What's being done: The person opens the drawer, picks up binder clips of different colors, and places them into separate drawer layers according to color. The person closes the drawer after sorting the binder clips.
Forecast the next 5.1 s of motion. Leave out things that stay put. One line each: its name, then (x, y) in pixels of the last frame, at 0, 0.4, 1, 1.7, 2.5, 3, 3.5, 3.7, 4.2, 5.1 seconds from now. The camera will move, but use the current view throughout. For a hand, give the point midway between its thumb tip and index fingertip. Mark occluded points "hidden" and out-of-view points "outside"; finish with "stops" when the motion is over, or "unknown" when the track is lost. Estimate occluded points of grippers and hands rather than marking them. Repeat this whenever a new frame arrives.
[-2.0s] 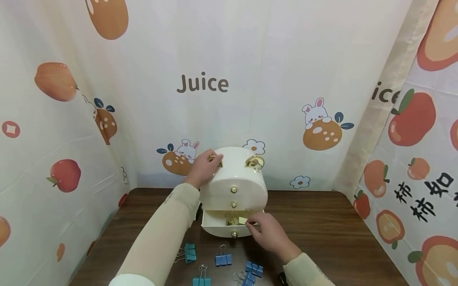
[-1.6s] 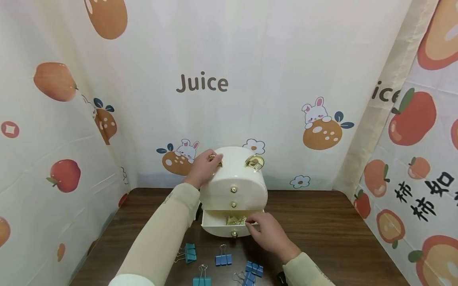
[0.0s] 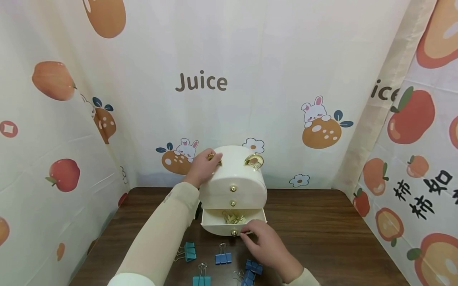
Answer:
cream curved-base drawer with gold knob: (233, 226) (233, 226) (233, 226) (234, 226) (233, 226) (233, 225) (233, 222) (233, 220) (234, 219) (233, 214)
right hand: (241, 237) (238, 242) (234, 241) (234, 240) (232, 238) (232, 237) (231, 232) (232, 231) (232, 230) (232, 224)

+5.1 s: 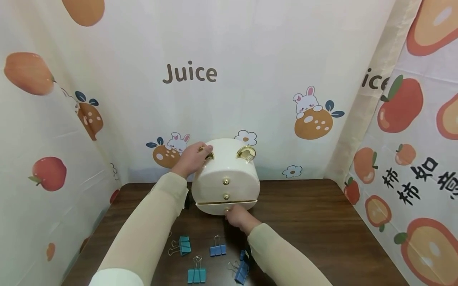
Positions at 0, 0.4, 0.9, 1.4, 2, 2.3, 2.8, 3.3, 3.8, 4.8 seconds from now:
cream rectangular drawer with gold knob: (226, 195) (226, 195) (226, 195) (226, 195) (226, 195) (226, 195) (226, 194) (227, 195) (227, 198) (226, 207)
right hand: (226, 218) (226, 215) (226, 216) (226, 215) (225, 208) (223, 201) (223, 200) (223, 201) (223, 206) (223, 220)

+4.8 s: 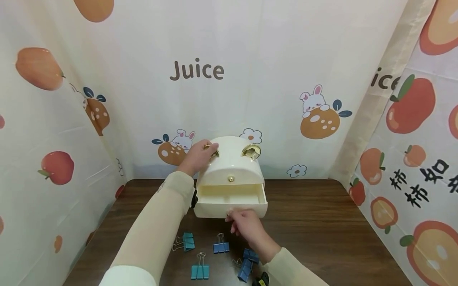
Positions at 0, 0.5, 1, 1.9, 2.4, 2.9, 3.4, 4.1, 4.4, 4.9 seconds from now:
blue binder clip: (251, 255) (251, 255) (251, 255) (251, 255) (251, 255) (251, 254) (251, 253) (251, 253) (253, 250) (259, 244)
right hand: (227, 218) (228, 220) (245, 220) (251, 249) (255, 254) (254, 257) (252, 256) (251, 259) (254, 256) (259, 249)

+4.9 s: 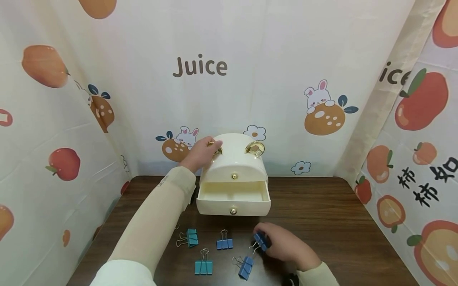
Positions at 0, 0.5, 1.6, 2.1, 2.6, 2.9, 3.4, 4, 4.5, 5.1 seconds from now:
blue binder clip: (260, 241) (261, 232) (259, 192) (257, 191) (253, 191) (253, 194) (252, 199) stops
right hand: (261, 246) (259, 236) (258, 196) (254, 196) (253, 197) (252, 198) (254, 193) (260, 189) (254, 209) (242, 230)

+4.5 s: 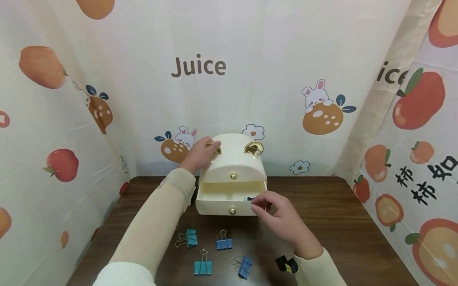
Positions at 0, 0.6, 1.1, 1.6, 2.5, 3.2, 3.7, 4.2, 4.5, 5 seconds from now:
blue binder clip: (245, 268) (245, 268) (245, 268) (244, 264) (242, 260) (244, 244) (246, 234) (248, 218) (249, 206) (239, 195)
right hand: (253, 208) (241, 230) (237, 245) (237, 263) (238, 265) (239, 247) (242, 237) (244, 222) (245, 210) (234, 200)

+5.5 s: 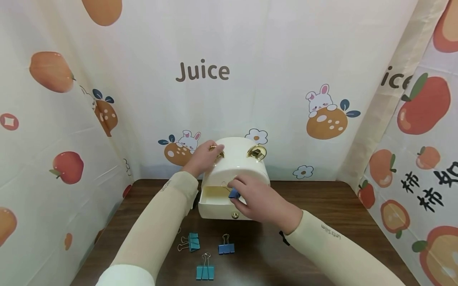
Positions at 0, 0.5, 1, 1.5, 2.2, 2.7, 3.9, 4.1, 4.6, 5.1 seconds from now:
blue binder clip: (234, 193) (232, 191) (231, 192) (229, 195) (228, 196) hidden hidden (229, 201) stops
right hand: (229, 197) (228, 194) (226, 194) (225, 197) (225, 198) (230, 201) (223, 195) (224, 200) (229, 217) (216, 243)

